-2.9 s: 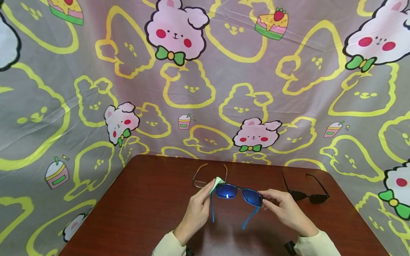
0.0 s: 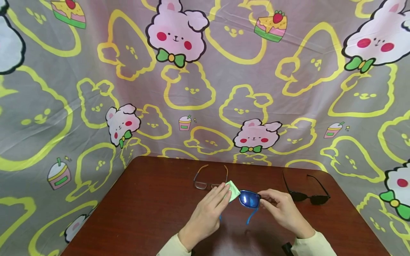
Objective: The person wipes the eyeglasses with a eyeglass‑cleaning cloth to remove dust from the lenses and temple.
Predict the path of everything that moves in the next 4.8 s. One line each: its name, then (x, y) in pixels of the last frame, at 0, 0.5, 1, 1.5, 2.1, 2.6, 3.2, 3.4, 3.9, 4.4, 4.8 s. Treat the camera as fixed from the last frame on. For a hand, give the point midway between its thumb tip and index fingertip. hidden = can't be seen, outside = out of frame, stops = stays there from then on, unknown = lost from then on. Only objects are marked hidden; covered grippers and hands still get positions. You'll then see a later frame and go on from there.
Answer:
blue-framed sunglasses: (240, 196) (240, 196) (240, 197) (241, 199) stops
light green cleaning cloth: (233, 191) (235, 190) (237, 191) (238, 194) (242, 194) (245, 197) (247, 199) (247, 200) (248, 203) (250, 208) (237, 198)
left hand: (222, 201) (226, 202) (229, 202) (233, 204) (236, 205) (238, 208) (240, 209) (240, 210) (243, 212) (244, 217) (231, 203)

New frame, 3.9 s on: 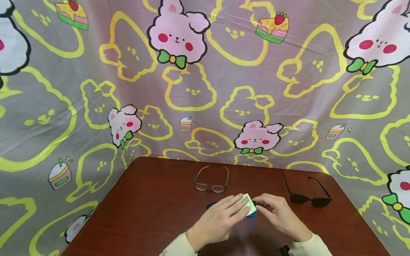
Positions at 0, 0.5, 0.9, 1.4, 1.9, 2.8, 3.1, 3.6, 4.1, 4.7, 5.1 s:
light green cleaning cloth: (249, 205) (250, 210) (237, 199) (219, 190) (217, 190) (216, 192) (216, 192) (216, 191) stops
left hand: (243, 214) (245, 219) (232, 205) (214, 193) (212, 193) (215, 190) (215, 189) (214, 191) (215, 194) (213, 196) (214, 192)
right hand: (253, 206) (253, 205) (256, 203) (259, 203) (262, 201) (262, 199) (262, 200) (261, 200) (263, 201) (263, 202) (261, 196)

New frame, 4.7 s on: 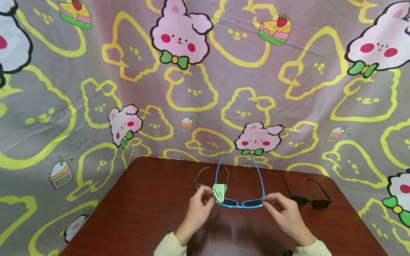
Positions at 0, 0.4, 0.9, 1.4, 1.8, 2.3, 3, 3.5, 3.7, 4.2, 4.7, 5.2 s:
blue-framed sunglasses: (240, 204) (239, 203) (237, 202) (236, 201) (235, 201) (236, 200) (235, 201) (233, 203) (232, 204) (231, 206) (231, 209) (232, 211)
light green cleaning cloth: (219, 192) (219, 189) (215, 188) (210, 186) (208, 186) (212, 186) (215, 190) (214, 189) (213, 190) (212, 187) (211, 185) (210, 182)
left hand: (214, 197) (215, 192) (215, 195) (211, 194) (210, 193) (209, 191) (217, 194) (214, 194) (213, 194) (211, 194) (210, 190) (209, 186)
right hand: (264, 203) (262, 197) (260, 199) (259, 203) (258, 204) (259, 204) (257, 205) (254, 206) (252, 207) (250, 209) stops

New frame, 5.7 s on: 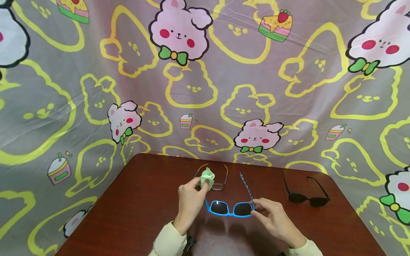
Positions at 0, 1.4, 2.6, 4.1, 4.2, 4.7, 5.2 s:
blue-framed sunglasses: (231, 209) (234, 208) (238, 200) stops
light green cleaning cloth: (208, 178) (198, 172) (206, 185) (222, 195) stops
left hand: (207, 183) (197, 174) (208, 188) (218, 199) (218, 200) (220, 200) (221, 197)
right hand: (251, 210) (253, 210) (257, 203) stops

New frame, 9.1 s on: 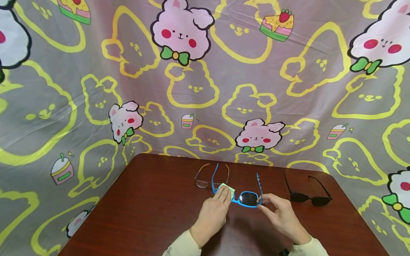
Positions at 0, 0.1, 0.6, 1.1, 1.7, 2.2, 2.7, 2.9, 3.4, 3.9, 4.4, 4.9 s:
light green cleaning cloth: (226, 191) (226, 191) (226, 193) (227, 196) (233, 195) (239, 198) (241, 205) stops
left hand: (227, 198) (227, 198) (228, 201) (229, 205) (233, 202) (236, 203) (236, 214) (236, 215) (237, 214) stops

